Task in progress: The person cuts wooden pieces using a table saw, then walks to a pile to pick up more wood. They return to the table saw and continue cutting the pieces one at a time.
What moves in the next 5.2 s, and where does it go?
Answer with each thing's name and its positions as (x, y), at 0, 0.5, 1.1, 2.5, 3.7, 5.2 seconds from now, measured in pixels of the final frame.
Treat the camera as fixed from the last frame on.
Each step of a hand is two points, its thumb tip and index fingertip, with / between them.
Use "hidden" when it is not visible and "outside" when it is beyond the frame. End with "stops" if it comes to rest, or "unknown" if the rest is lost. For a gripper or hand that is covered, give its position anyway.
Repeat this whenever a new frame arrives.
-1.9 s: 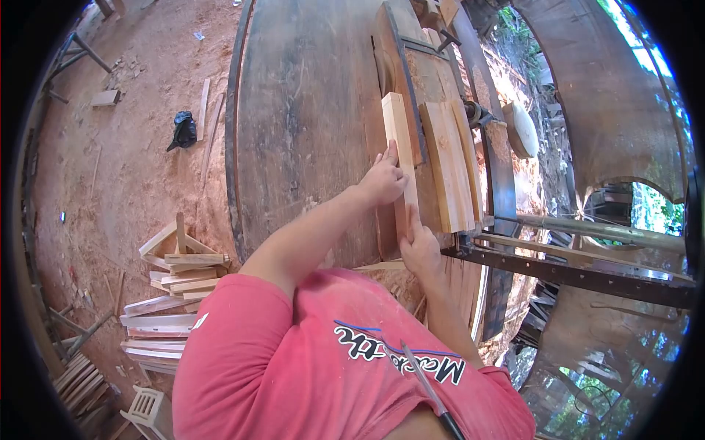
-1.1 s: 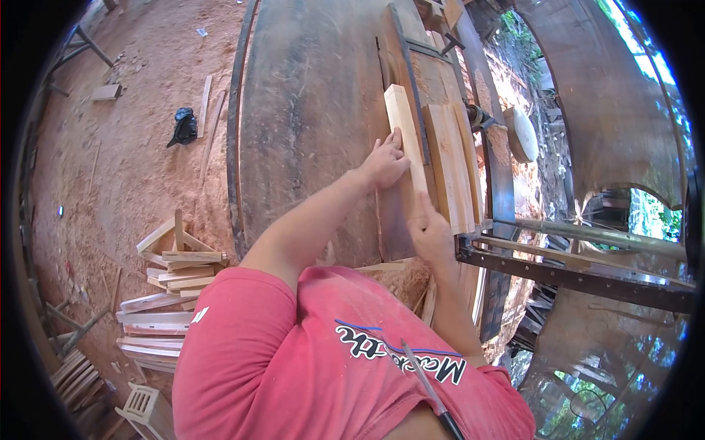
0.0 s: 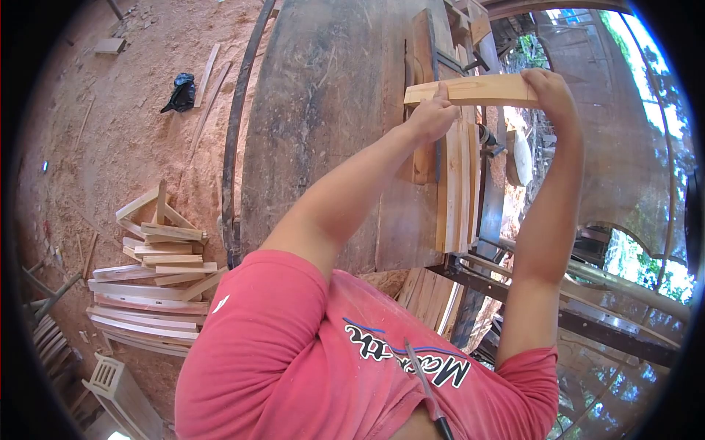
pale wooden plank: (479, 90) (451, 154) (435, 178) (415, 170) (469, 123) (329, 211)
left hand: (456, 110)/(455, 115) (432, 170)/(427, 163) (446, 196)/(438, 185) (416, 187)/(406, 187) (452, 134)/(451, 134) (339, 245)/(328, 231)
right hand: (528, 70)/(524, 76) (481, 193)/(488, 182) (412, 259)/(428, 248) (404, 240)/(419, 214) (522, 129)/(519, 133) (467, 212)/(485, 208)

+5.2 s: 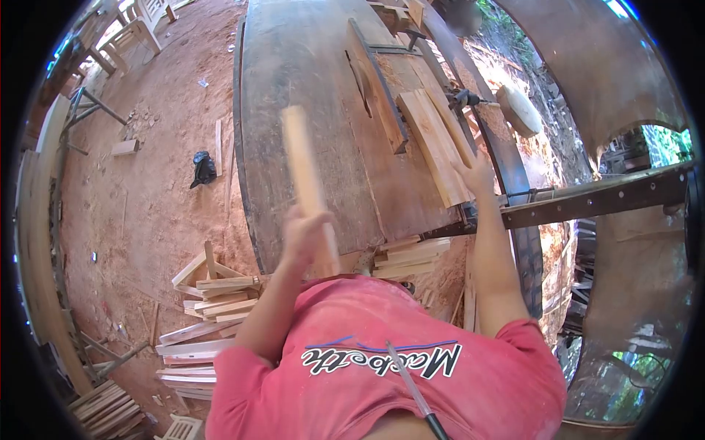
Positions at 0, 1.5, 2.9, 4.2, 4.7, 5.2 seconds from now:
orange-toned wooden plank: (452, 123) (389, 190) (383, 165) (381, 140) (380, 138) (391, 107)
left hand: (325, 214)/(317, 209) (381, 183)/(365, 169) (389, 175)/(376, 170) (389, 143)/(388, 147) (388, 140)/(388, 143) (389, 108)/(393, 110)
right hand: (458, 160)/(476, 150) (405, 212)/(392, 221) (396, 241)/(416, 209) (397, 196)/(403, 171) (396, 194)/(402, 167) (418, 120)/(423, 109)

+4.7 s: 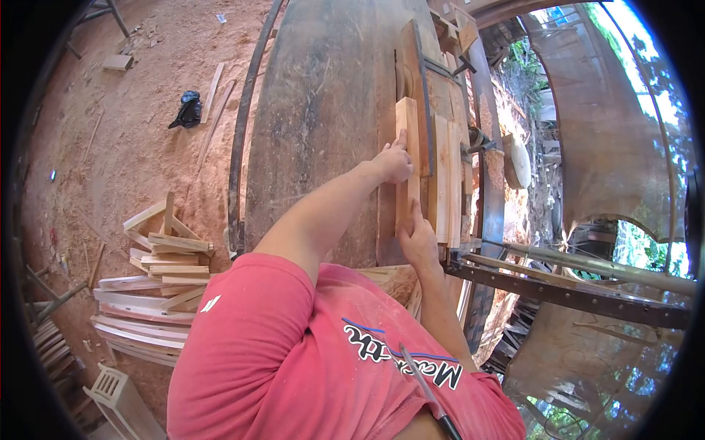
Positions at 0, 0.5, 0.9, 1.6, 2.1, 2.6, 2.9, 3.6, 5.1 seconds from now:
orange-toned wooden plank: (409, 164) (439, 144) (454, 110) (435, 156) (428, 172) (408, 185) (408, 179) (409, 164) (459, 97)
left hand: (411, 165)/(407, 166) (427, 136)/(425, 136) (436, 118)/(433, 118) (423, 162)/(421, 151) (434, 199)/(431, 186) (411, 200)/(402, 195) (412, 193)/(403, 195) (413, 175)/(406, 174) (442, 117)/(437, 120)
right hand: (403, 224)/(417, 199) (466, 176)/(470, 162) (494, 100)/(496, 109) (461, 191)/(469, 180) (408, 250)/(425, 234) (402, 250)/(419, 230) (402, 243)/(418, 218) (402, 224)/(417, 199) (500, 94)/(498, 94)

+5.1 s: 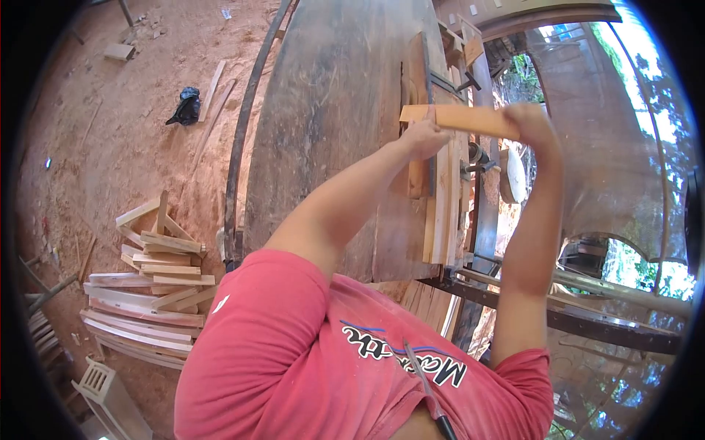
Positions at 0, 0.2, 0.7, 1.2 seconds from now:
orange-toned wooden plank: (465, 119) (438, 169) (444, 234) (423, 206)
left hand: (446, 139)/(440, 140) (427, 182)/(421, 172) (426, 240)/(431, 234) (411, 215)/(413, 203)
right hand: (506, 120)/(504, 119) (461, 207)/(464, 196) (477, 286)/(486, 263) (423, 270)/(443, 249)

